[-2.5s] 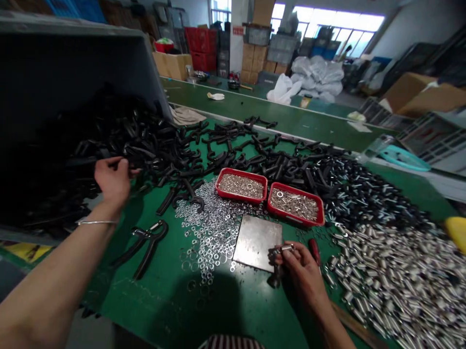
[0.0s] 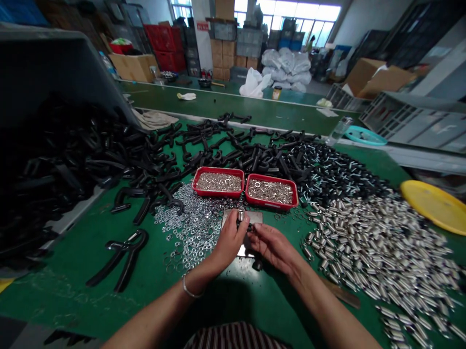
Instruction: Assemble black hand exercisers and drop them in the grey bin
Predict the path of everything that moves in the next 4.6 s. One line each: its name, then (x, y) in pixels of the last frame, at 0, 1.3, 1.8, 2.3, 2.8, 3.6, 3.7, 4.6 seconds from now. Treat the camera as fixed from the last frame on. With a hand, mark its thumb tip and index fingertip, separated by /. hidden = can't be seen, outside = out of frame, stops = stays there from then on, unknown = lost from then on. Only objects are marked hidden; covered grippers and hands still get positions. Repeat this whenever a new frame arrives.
silver coil spring: (240, 216) (234, 210) (243, 214) (246, 218) (242, 220) (246, 226) (238, 217) (241, 220)
adjusting screw with black knob: hidden (290, 211) (255, 234) (254, 234) (253, 236) (254, 238) (251, 235) (250, 234)
left hand: (247, 218)/(246, 220) (241, 210)/(242, 217) (250, 217)/(252, 223) (251, 222)/(248, 226) (249, 224)/(245, 229) (252, 227)/(251, 227) (245, 218)/(245, 222) (248, 222)/(243, 228)
right hand: (254, 224)/(249, 227) (300, 216)/(300, 209) (264, 242)/(260, 235) (254, 234)/(255, 246) (255, 235)/(248, 258) (257, 231)/(249, 257) (250, 238)/(253, 241) (256, 226)/(249, 255)

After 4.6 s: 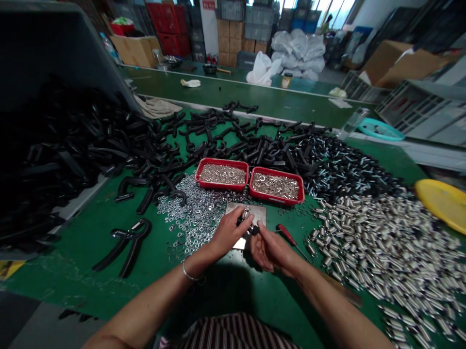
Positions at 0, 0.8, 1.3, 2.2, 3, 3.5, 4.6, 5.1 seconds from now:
black slotted exerciser handle: (248, 231) (246, 233) (246, 233) (250, 232) (253, 239) (251, 278) (248, 236) (247, 235)
silver coil spring: (245, 214) (240, 213) (243, 212) (244, 213) (246, 221) (237, 264) hidden hidden
adjusting screw with black knob: (254, 230) (251, 227) (253, 226) (253, 226) (258, 237) (264, 293) hidden hidden
left hand: (252, 217)/(246, 222) (249, 214)/(248, 219) (251, 213)/(246, 218) (252, 215)/(247, 221) (254, 219)/(255, 220) (248, 273)/(250, 264) (257, 230)/(252, 230) unknown
right hand: (260, 221)/(252, 250) (252, 231)/(252, 242) (257, 223)/(252, 244) (254, 226)/(250, 231) (264, 233)/(263, 235) (264, 318)/(264, 287) (269, 289)/(265, 281) unknown

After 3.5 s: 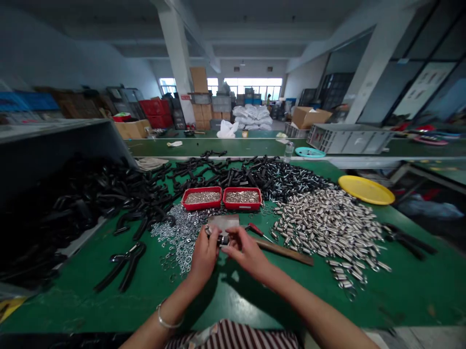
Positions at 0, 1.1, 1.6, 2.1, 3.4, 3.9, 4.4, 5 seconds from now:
wooden-handled claw hammer: (272, 248) (272, 248) (267, 245) (262, 241) (238, 222) (239, 216) stops
black slotted exerciser handle: (219, 239) (224, 233) (224, 233) (224, 233) (222, 232) (230, 231) (230, 240) (235, 237)
black hooked exerciser handle: hidden hidden hidden hidden hidden hidden (163, 209) (220, 236)
silver coil spring: (209, 231) hidden hidden (228, 225) hidden (231, 216) (236, 217) (235, 213)
left hand: (215, 231)/(218, 233) (229, 226)/(227, 229) unknown
right hand: (224, 248)/(227, 240) (239, 256)/(235, 253) unknown

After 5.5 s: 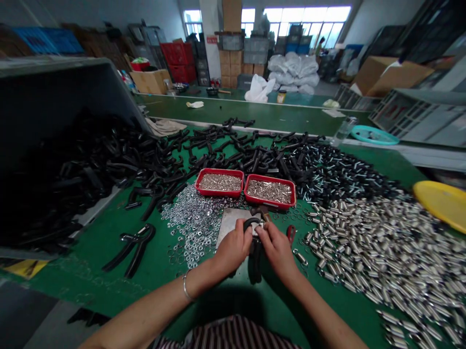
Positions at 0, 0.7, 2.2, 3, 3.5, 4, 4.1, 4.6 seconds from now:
wooden-handled claw hammer: (279, 247) (279, 247) (279, 247) (275, 250) (281, 236) (281, 239) (275, 242) (343, 240)
black slotted exerciser handle: (256, 258) (247, 253) (240, 239) (236, 241) (238, 240) (244, 234) (246, 237) (242, 237)
black hooked exerciser handle: (242, 238) (228, 246) (233, 223) (232, 226) (235, 225) (238, 222) (237, 223) (229, 226)
silver coil spring: (261, 224) hidden (248, 222) (246, 224) (249, 224) (249, 224) (248, 222) (241, 215)
left hand: (250, 229)/(249, 227) (245, 227)/(245, 223) (256, 186)/(256, 188) (236, 221)/(234, 224) (243, 223)/(240, 224) (243, 238)/(237, 212) (243, 238)/(235, 211) (232, 223)/(233, 209)
right hand: (258, 229)/(261, 238) (248, 219)/(249, 221) (255, 214)/(255, 216) (254, 219)/(256, 217) (270, 227)/(272, 223) (267, 234)/(265, 229) (262, 238)/(261, 239) (318, 219)/(322, 219)

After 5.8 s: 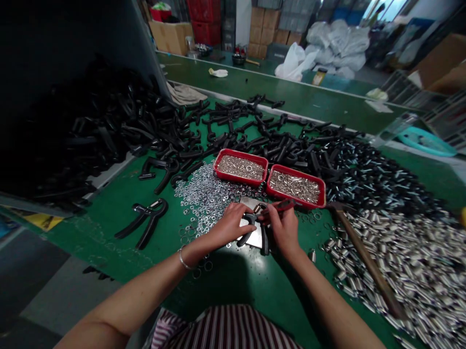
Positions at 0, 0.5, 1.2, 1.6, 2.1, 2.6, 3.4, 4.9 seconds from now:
red-handled screwdriver: (272, 210) (286, 214) (308, 281) stops
black slotted exerciser handle: (264, 237) (262, 237) (251, 222) (251, 222) (265, 233) stops
black hooked exerciser handle: (248, 231) (247, 230) (264, 221) (264, 221) (251, 225) stops
left hand: (254, 228)/(254, 215) (254, 228)/(254, 216) (315, 237)/(314, 239) (323, 240)/(321, 243) (271, 206)/(269, 206) (256, 213)/(255, 214) (257, 210)/(256, 211) (260, 214)/(257, 214)
right hand: (269, 206)/(271, 206) (282, 206)/(279, 214) (334, 247)/(328, 248) (345, 250)/(341, 251) (311, 226)/(309, 226) (312, 223)/(311, 224) (267, 217)/(267, 220) (265, 221)/(259, 219)

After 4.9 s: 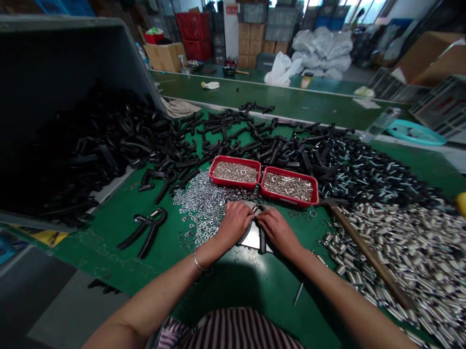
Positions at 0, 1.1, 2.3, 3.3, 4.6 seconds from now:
wooden-handled claw hammer: (362, 246) (361, 243) (346, 251) (344, 257) (316, 294)
black hooked exerciser handle: (247, 229) (248, 230) (248, 229) (250, 229) (277, 231)
silver coil spring: (255, 208) (256, 209) (255, 210) (257, 209) (270, 216)
left hand: (256, 216)/(253, 215) (254, 217)/(252, 219) (246, 216)/(247, 217) (244, 216)/(249, 215) (314, 251)/(316, 253)
right hand: (260, 222)/(255, 221) (343, 227)/(349, 229) (332, 237)/(335, 233) (327, 254)/(324, 250) (319, 300)/(303, 311)

